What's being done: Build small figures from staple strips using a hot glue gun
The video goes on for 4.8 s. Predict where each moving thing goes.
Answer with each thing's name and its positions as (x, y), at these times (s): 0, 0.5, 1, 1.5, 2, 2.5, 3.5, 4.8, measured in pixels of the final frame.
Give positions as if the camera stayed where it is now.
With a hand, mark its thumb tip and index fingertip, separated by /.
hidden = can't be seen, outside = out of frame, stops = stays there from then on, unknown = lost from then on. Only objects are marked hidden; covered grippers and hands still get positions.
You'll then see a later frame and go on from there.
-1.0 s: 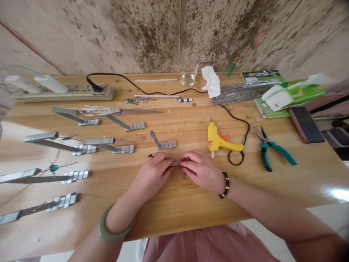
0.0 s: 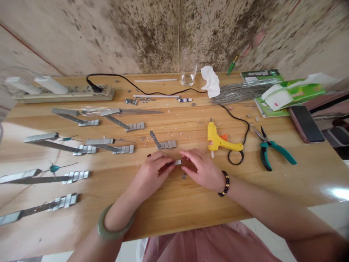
short gray staple strip: (176, 163) (176, 164) (176, 162) (177, 163) (177, 163) (176, 164) (177, 166) (170, 155)
left hand: (173, 165)/(176, 162) (174, 165)/(177, 163) (172, 164)/(176, 161) (173, 165)/(175, 165) (173, 166)/(175, 165) (174, 166)/(176, 163) (174, 167)/(179, 165) (167, 159)/(169, 156)
right hand: (183, 167)/(178, 153) (182, 168)/(179, 163) (184, 165)/(181, 161) (184, 164)/(181, 161) (183, 165)/(182, 163) (182, 167)/(180, 160) (181, 169)/(181, 165) (180, 176)/(180, 176)

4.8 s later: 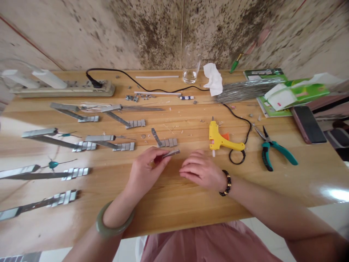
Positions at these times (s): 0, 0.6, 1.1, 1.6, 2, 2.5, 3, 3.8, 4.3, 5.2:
short gray staple strip: (171, 154) (173, 154) (180, 164) (180, 162) (181, 163) (183, 161) (182, 161) (182, 158) (183, 156) (161, 132)
left hand: (168, 157)/(170, 154) (169, 158)/(171, 153) (177, 168)/(178, 157) (177, 166)/(178, 162) (173, 164)/(174, 161) (156, 148)/(149, 140) (153, 147)/(149, 137) (148, 141)/(154, 132) (142, 133)/(156, 127) (146, 135)/(154, 127)
right hand: (181, 174)/(181, 175) (188, 163)/(186, 159) (183, 168)/(181, 163) (183, 168)/(181, 161) (183, 167)/(182, 162) (184, 164)/(182, 160) (184, 164)/(183, 160) (182, 160)/(181, 158) (183, 158)/(184, 155) (165, 136)/(164, 131)

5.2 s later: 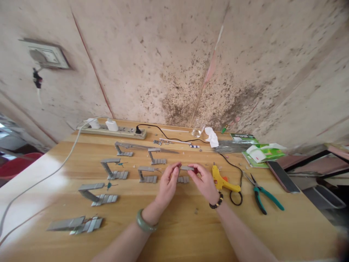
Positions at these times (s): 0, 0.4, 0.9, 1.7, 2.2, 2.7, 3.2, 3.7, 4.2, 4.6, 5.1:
short gray staple strip: (187, 168) (186, 168) (186, 167) (185, 167) (186, 168) (184, 201) (181, 200) stops
yellow hot glue gun: (220, 180) (220, 180) (220, 180) (220, 180) (220, 180) (220, 180) (220, 180) (218, 177) (212, 172) (207, 172) (201, 181)
left hand: (178, 169)/(181, 164) (180, 170)/(182, 164) (180, 170)/(182, 165) (179, 170)/(180, 165) (179, 170)/(181, 164) (175, 167)/(178, 161) (185, 172)/(179, 162) (185, 173)/(179, 165) (183, 173)/(180, 168) (183, 173)/(182, 168) (183, 176)/(184, 171)
right hand: (189, 171)/(188, 167) (189, 171)/(186, 167) (188, 170)/(185, 166) (189, 172)/(188, 163) (190, 171)/(188, 167) (189, 197)/(184, 193) (197, 192)/(192, 182) (227, 185)/(223, 173) (214, 178)/(212, 171) (205, 179)/(202, 176) (200, 189)/(198, 188)

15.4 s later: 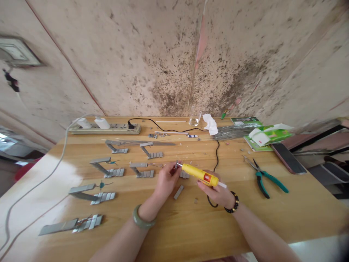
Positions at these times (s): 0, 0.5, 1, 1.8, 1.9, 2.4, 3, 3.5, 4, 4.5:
short gray staple strip: (178, 192) (178, 192) (178, 192) (178, 192) (178, 192) (178, 192) (178, 192) (178, 192) (178, 192) (189, 164)
yellow hot glue gun: (201, 175) (201, 175) (201, 175) (201, 175) (202, 174) (201, 165) (217, 163) (223, 166) stops

